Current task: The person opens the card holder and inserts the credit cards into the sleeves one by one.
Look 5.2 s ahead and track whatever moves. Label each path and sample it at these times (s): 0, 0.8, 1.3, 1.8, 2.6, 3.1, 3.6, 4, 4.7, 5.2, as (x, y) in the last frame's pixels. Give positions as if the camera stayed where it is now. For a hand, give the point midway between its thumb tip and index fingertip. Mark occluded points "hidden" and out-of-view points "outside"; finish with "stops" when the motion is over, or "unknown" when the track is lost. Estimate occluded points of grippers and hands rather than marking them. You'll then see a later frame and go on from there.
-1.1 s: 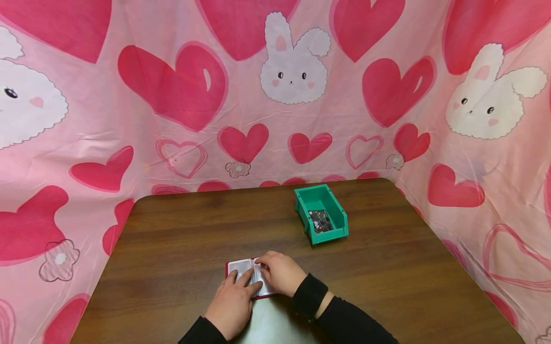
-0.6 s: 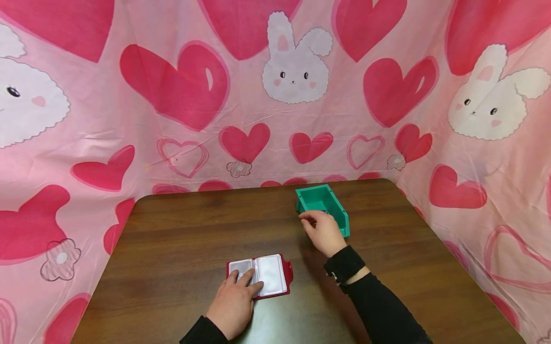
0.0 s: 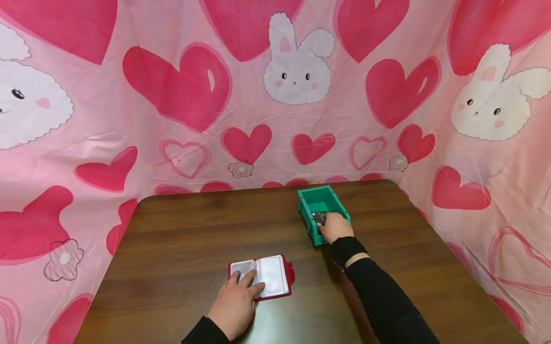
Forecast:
black VIP card: (319, 219) (319, 220) (321, 222) (323, 214) (273, 265) (267, 273) stops
left hand: (257, 298) (257, 297) (258, 297) (258, 298) (255, 293) (245, 290) stops
right hand: (319, 223) (321, 224) (322, 220) (326, 206) (273, 254) (265, 264) stops

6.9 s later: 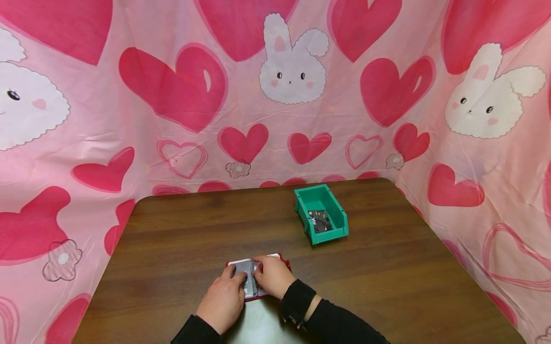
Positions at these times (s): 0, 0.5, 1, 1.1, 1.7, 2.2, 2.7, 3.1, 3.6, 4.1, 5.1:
left hand: (239, 285) (240, 286) (242, 287) (241, 288) (242, 287) (241, 287) (234, 288) (231, 280) (255, 292) (257, 296) (258, 297)
right hand: (249, 269) (247, 271) (265, 278) (265, 278) (259, 273) (258, 265) (252, 276) (249, 280) (257, 270) (267, 253) (314, 223)

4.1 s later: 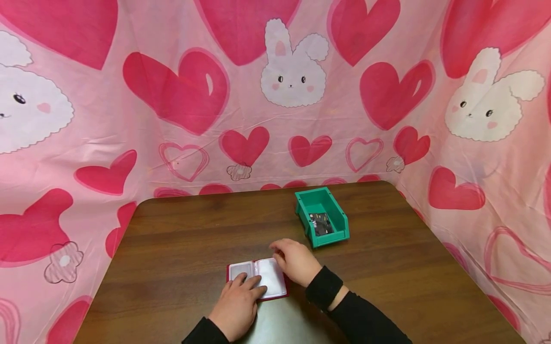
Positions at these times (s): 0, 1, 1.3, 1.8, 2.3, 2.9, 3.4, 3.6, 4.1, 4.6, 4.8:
black VIP card: (321, 225) (318, 221) (317, 222) (317, 222) (317, 222) (317, 214) (291, 228) (273, 251) (263, 273) (261, 274) (258, 276)
left hand: (257, 299) (259, 300) (259, 300) (259, 300) (259, 300) (258, 299) (257, 297) (253, 292) (241, 292) stops
right hand: (268, 255) (315, 226) (316, 226) (317, 225) (317, 220) (318, 207) (291, 223) (274, 245) (262, 267) stops

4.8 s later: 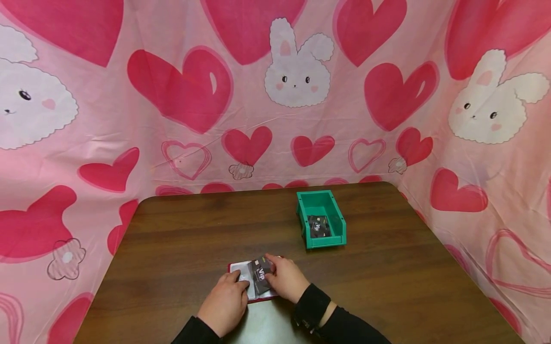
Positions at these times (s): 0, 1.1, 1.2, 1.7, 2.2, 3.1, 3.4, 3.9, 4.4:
black VIP card: (260, 275) (248, 279) (248, 279) (245, 277) (245, 275) (245, 275) hidden hidden hidden
left hand: (243, 292) (241, 288) (241, 288) (244, 289) (244, 290) (244, 290) (241, 289) (239, 283) (257, 295)
right hand: (261, 269) (250, 275) (249, 275) (252, 275) (265, 280) (258, 268) (255, 276) (253, 281) (257, 274)

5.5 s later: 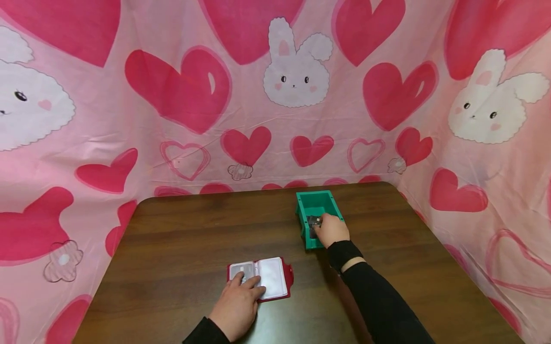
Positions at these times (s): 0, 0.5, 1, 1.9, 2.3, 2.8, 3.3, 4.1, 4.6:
black VIP card: (316, 226) (315, 225) (316, 225) (322, 215) (293, 234) (267, 270) (264, 275) stops
right hand: (314, 226) (313, 227) (314, 225) (324, 207) (295, 225) (266, 260) (263, 265) stops

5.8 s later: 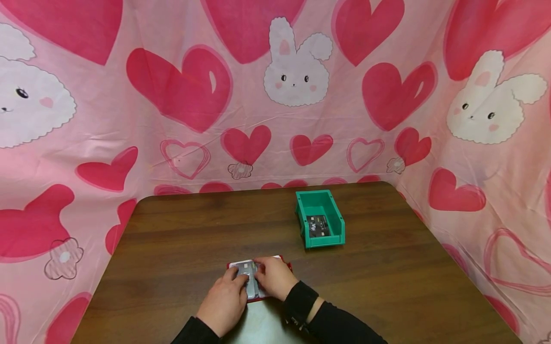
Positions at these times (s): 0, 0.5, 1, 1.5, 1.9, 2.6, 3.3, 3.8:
left hand: (242, 287) (244, 286) (244, 289) (244, 289) (244, 289) (235, 285) (253, 289) (258, 295)
right hand: (249, 271) (247, 271) (255, 277) (260, 279) (255, 262) (250, 277) (252, 274) (258, 271)

